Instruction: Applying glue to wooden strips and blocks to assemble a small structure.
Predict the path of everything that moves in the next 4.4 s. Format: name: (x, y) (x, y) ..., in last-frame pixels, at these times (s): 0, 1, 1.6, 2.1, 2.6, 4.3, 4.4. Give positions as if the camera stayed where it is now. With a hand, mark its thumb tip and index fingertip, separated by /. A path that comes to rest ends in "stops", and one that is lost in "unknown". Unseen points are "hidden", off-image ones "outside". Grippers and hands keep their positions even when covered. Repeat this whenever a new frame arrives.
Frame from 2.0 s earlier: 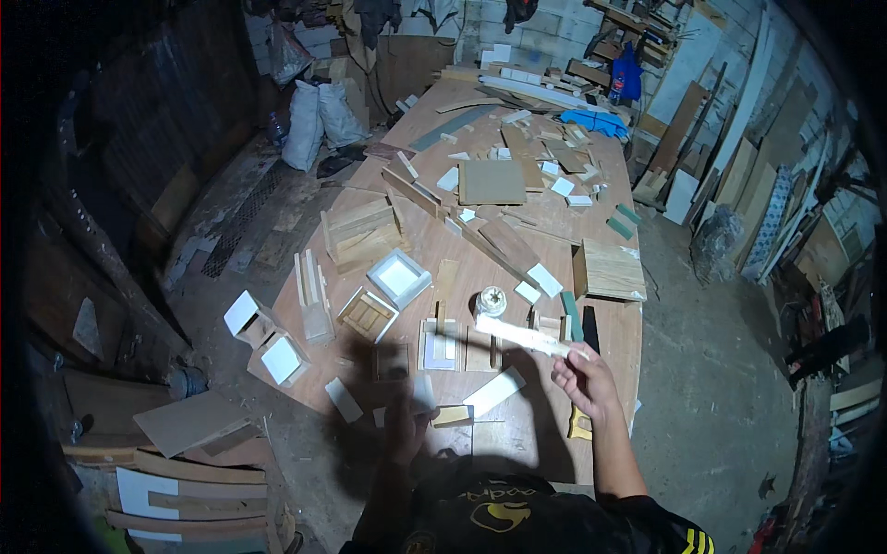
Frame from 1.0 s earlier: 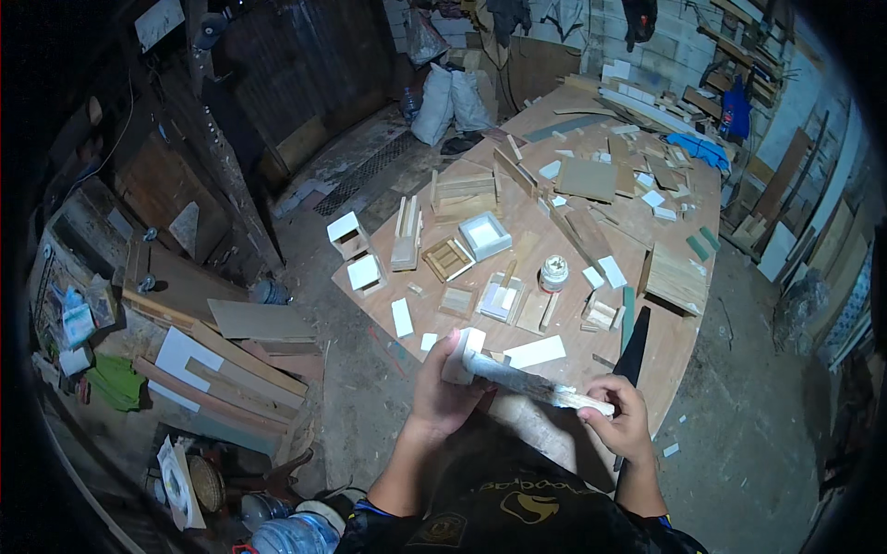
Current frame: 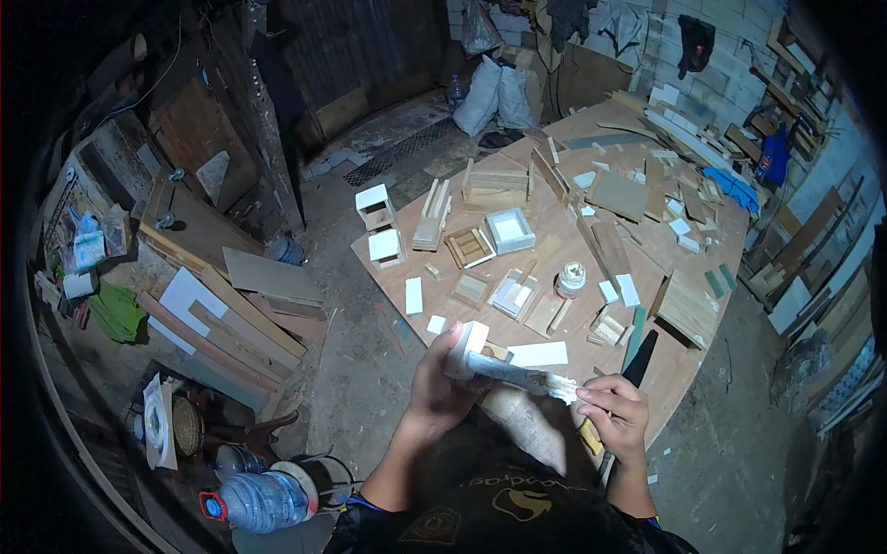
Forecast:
glue-coated wooden spreader stick: (527, 379) (540, 384) (549, 349) (547, 366) (538, 373) (553, 379) (550, 379)
white-faced wooden block: (467, 349) (484, 351) (475, 350) (482, 343) (481, 338) (495, 344) (494, 344)
left hand: (457, 326)/(467, 351) (467, 328)/(490, 349) (472, 334)/(491, 337) (513, 375)/(482, 321) (520, 367)/(491, 323) (494, 354)/(504, 342) (496, 347)/(506, 344)
right hand: (578, 408)/(580, 392) (586, 404)/(586, 394) (588, 388)/(590, 376) (583, 396)/(587, 382) (581, 403)/(585, 391) (587, 401)/(594, 392) (585, 405)/(591, 397)

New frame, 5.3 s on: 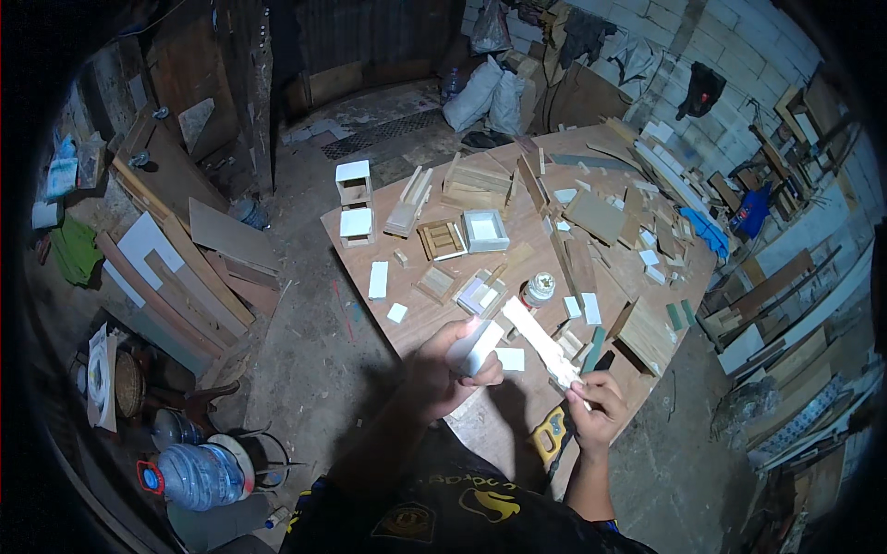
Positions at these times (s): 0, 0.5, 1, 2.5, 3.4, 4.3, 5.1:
glue-coated wooden spreader stick: (545, 348) (519, 377) (573, 292) (551, 277) stops
white-faced wooden block: (475, 346) (479, 338) (417, 337) (406, 311) (478, 309) (489, 322) (600, 371)
rectangular plywood board: (471, 414) (471, 414) (471, 414) (466, 380) (523, 360) (615, 343) (652, 359)
left hand: (472, 323)/(475, 357) (471, 326)/(480, 347) (411, 327)/(418, 324) (396, 292)/(401, 302) (479, 285)/(488, 313) (484, 292)/(499, 315) (601, 364)/(593, 347)
right hand: (564, 393)/(573, 386) (552, 406)/(559, 400) (593, 314)/(595, 310) (445, 399)/(488, 395) (511, 389)/(519, 370) (564, 398)/(594, 340) (560, 398)/(648, 358)

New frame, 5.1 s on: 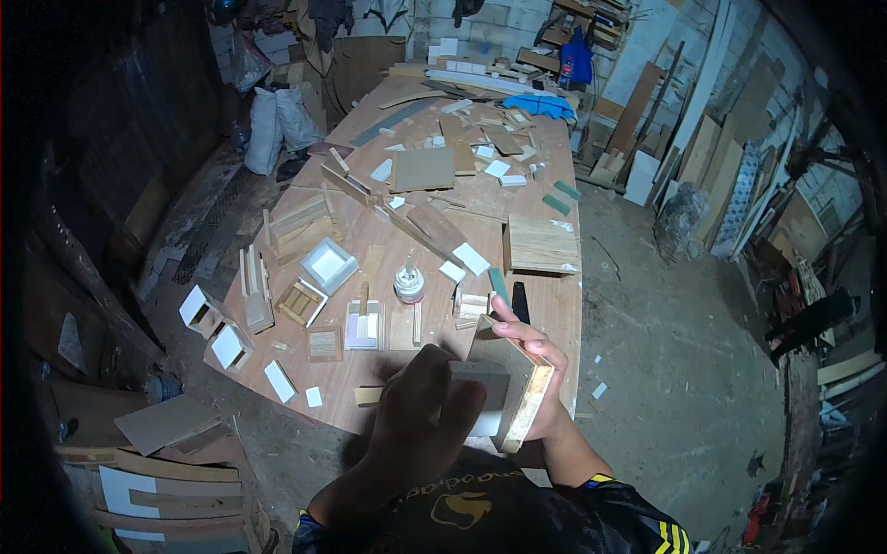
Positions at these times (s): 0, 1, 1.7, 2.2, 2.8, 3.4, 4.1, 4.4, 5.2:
white-faced wooden block: (480, 396) (297, 395) (446, 396) (466, 393) (473, 388) (474, 388) (479, 389) stops
rectangular plywood board: (514, 384) (467, 397) (485, 379) (485, 371) (489, 366) (491, 366) (495, 366) stops
left hand: (476, 390)/(456, 376) (270, 383)/(287, 378) (445, 390)/(434, 370) (467, 390)/(450, 371) (478, 387)/(455, 371) (480, 384)/(460, 367) (484, 384)/(465, 365) stops
right hand: (469, 428)/(527, 343) (459, 447)/(452, 340) (453, 429)/(492, 344) (454, 401)/(493, 338) (457, 408)/(497, 334) (456, 408)/(496, 333) (463, 403)/(501, 333) unknown

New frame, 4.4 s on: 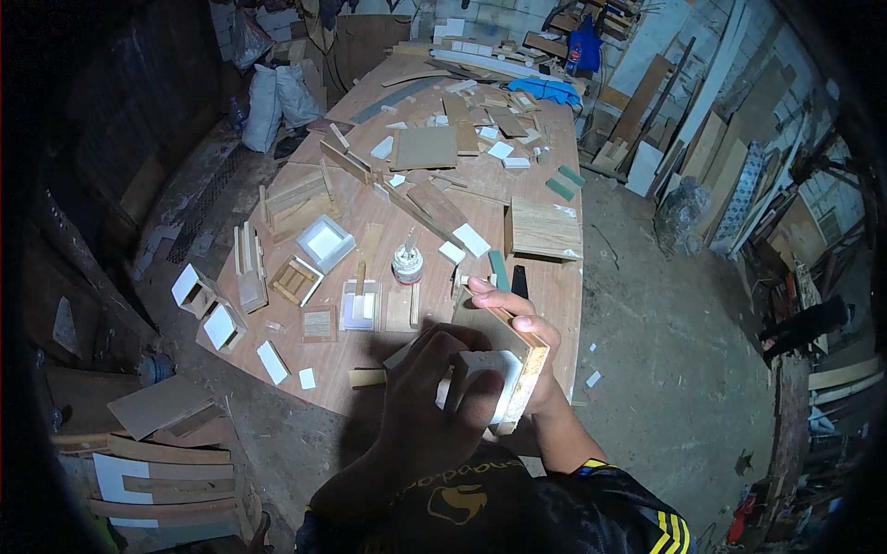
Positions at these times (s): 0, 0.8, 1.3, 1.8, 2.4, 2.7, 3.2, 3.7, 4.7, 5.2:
white-faced wooden block: (489, 381) (490, 377) (489, 373) (511, 313) (461, 321) (451, 318) (446, 310) (445, 327) (468, 389) (472, 388)
rectangular plywood board: (504, 353) (506, 353) (505, 350) (502, 353) (469, 365) (465, 365) (462, 360) (458, 370) (480, 424) (483, 426)
left hand: (497, 377)/(476, 356) (497, 372)/(478, 355) (494, 369)/(477, 346) (406, 344)/(388, 319) (417, 322)/(416, 299) (416, 324)/(425, 310) (407, 317)/(422, 310) (404, 324)/(419, 311) (427, 375)/(431, 338) (427, 368)/(435, 335)

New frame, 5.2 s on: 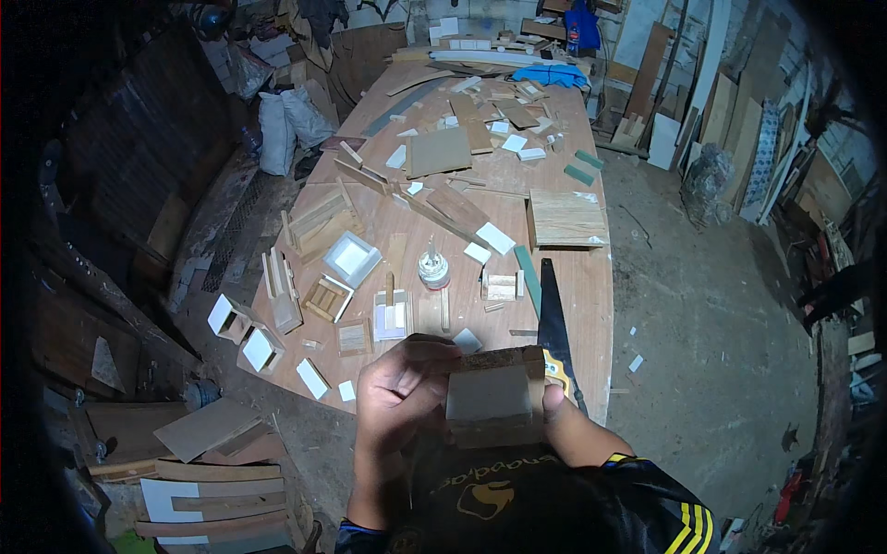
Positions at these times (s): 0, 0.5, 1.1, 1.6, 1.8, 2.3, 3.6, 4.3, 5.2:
glue-coated wooden spreader stick: (431, 251) (431, 251) (431, 251) (431, 251) (431, 251) (431, 251) (431, 251) (431, 251) (455, 254)
white-faced wooden block: (488, 395) (501, 387) (496, 388) (497, 385) (497, 384) (456, 324) (492, 370) hidden (477, 371)
rectangular plywood board: (500, 431) (501, 426) (498, 429) (497, 427) (496, 426) (462, 375) (488, 392) hidden (488, 397)
small white square wood piece: (346, 391) (346, 391) (346, 391) (346, 391) (346, 391) (346, 391) (351, 389) (358, 360) (344, 353)
left hand: (442, 379)/(448, 346) (466, 400)/(453, 352) (464, 386)/(454, 366) (461, 377)/(453, 363) (459, 374)/(453, 360) (397, 360)/(394, 318) (363, 392)/(343, 390) (377, 380)/(357, 356) (342, 354)/(355, 356)
right hand: (565, 391)/(453, 361) (567, 381)/(455, 348) (564, 376)/(453, 345) (557, 367)/(456, 344) (559, 371)/(461, 348) (503, 330)/(445, 341) (499, 391)/(511, 379) (379, 379)/(372, 345) (438, 258)/(451, 253)

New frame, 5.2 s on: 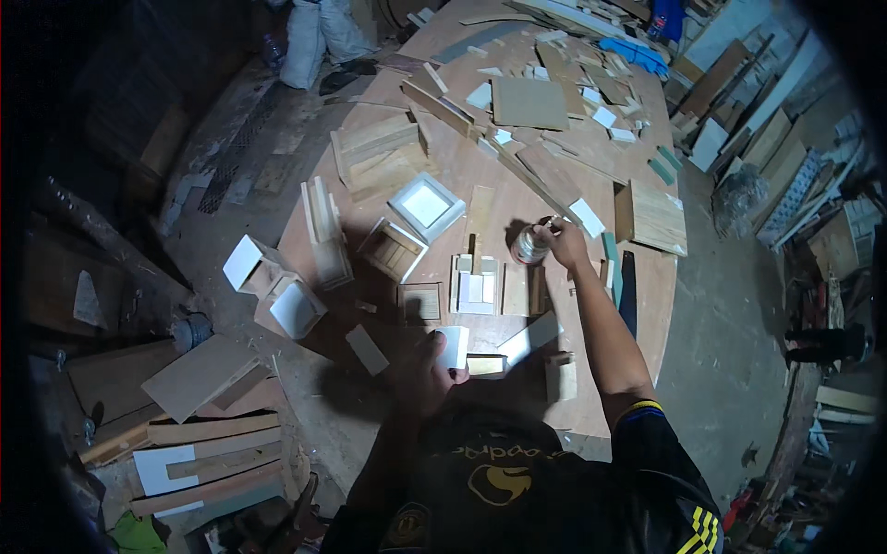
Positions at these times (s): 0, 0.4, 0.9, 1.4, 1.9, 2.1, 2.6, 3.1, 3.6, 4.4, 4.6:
glue-coated wooden spreader stick: (549, 227) (562, 218) (591, 322) (636, 411) (634, 419) (631, 410) (626, 406) (623, 404) (613, 408) (617, 382) (611, 400)
small white square wood piece: (450, 348) (445, 348) (472, 345) (594, 428) (564, 429) (497, 437) (537, 426) (550, 429) (556, 432) (580, 441) (563, 425)
left hand: (440, 346)/(449, 345) (434, 342)/(446, 335) (446, 331)/(467, 331) (592, 409)/(579, 387) (533, 390)/(555, 381) (465, 415)/(503, 416) (496, 405)/(534, 394) (515, 403)/(555, 400) (519, 403)/(559, 404) (541, 399)/(569, 417) (524, 377)/(555, 395)
right hand: (532, 228)/(541, 224) (572, 207)/(584, 218) (658, 349)/(633, 334) (689, 432)/(674, 411) (679, 408)/(677, 400) (673, 397)/(669, 393) (681, 404)/(673, 387) (678, 411)/(667, 390) (658, 409)/(662, 389) (658, 393)/(660, 373) (662, 402)/(663, 384)

